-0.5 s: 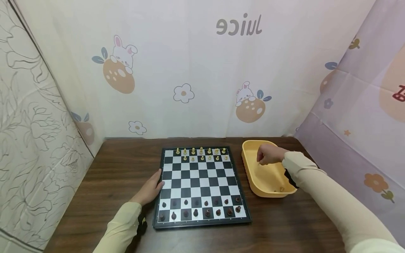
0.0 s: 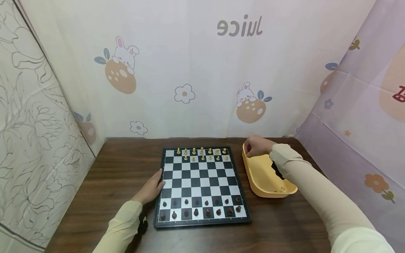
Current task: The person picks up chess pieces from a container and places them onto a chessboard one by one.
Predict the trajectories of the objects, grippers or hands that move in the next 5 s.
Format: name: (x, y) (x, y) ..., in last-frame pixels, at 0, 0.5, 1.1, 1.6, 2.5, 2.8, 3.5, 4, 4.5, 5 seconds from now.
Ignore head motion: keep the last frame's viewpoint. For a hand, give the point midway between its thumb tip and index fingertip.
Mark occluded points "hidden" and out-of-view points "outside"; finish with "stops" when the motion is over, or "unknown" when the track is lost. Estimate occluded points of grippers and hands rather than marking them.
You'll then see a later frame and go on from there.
cream chess rook: (246, 154) (231, 149) (213, 145) (201, 147) (178, 148) (172, 149) (170, 153) stops
right hand: (255, 155) (239, 148) (219, 146) (205, 146) (184, 146) (178, 148) (174, 151) (177, 148) (183, 146) (196, 145)

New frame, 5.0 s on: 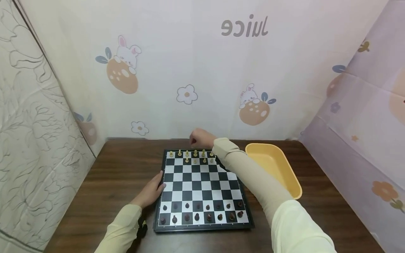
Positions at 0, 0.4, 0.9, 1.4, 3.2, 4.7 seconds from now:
cream chess pawn: (285, 194) (285, 194) (285, 194) (285, 194) hidden (257, 171)
right hand: (197, 147) (214, 148) (233, 149) (259, 156) unknown

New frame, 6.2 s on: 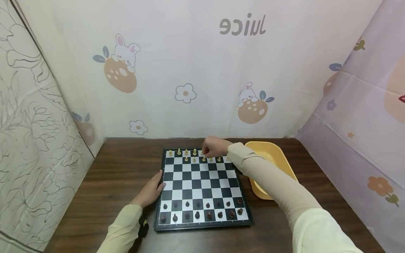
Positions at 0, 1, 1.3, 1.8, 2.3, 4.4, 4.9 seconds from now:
cream chess pawn: (204, 155) (178, 156) (177, 158) stops
right hand: (210, 157) (184, 158) (182, 158) (182, 158) (191, 160) (273, 190) unknown

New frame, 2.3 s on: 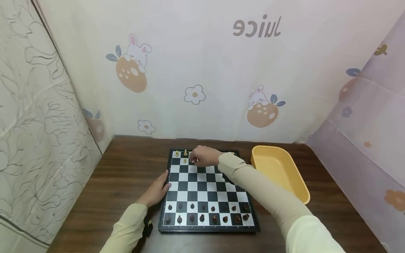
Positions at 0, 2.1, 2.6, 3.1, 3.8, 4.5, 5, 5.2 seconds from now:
cream chess pawn: hidden hidden hidden hidden (284, 198) (283, 197) (278, 193) (277, 189)
right hand: (199, 163) (282, 198) unknown

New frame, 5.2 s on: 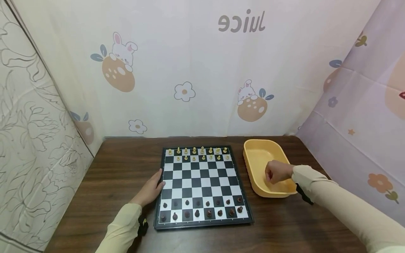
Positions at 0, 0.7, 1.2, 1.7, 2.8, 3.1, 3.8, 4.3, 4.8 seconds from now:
cream chess pawn: (268, 181) (252, 161) (236, 153) (221, 148) (180, 146) (172, 153) (168, 159) stops
right hand: (279, 182) (260, 161) (244, 153) (228, 148) (187, 148) (178, 153) (172, 157) (173, 158) (181, 149)

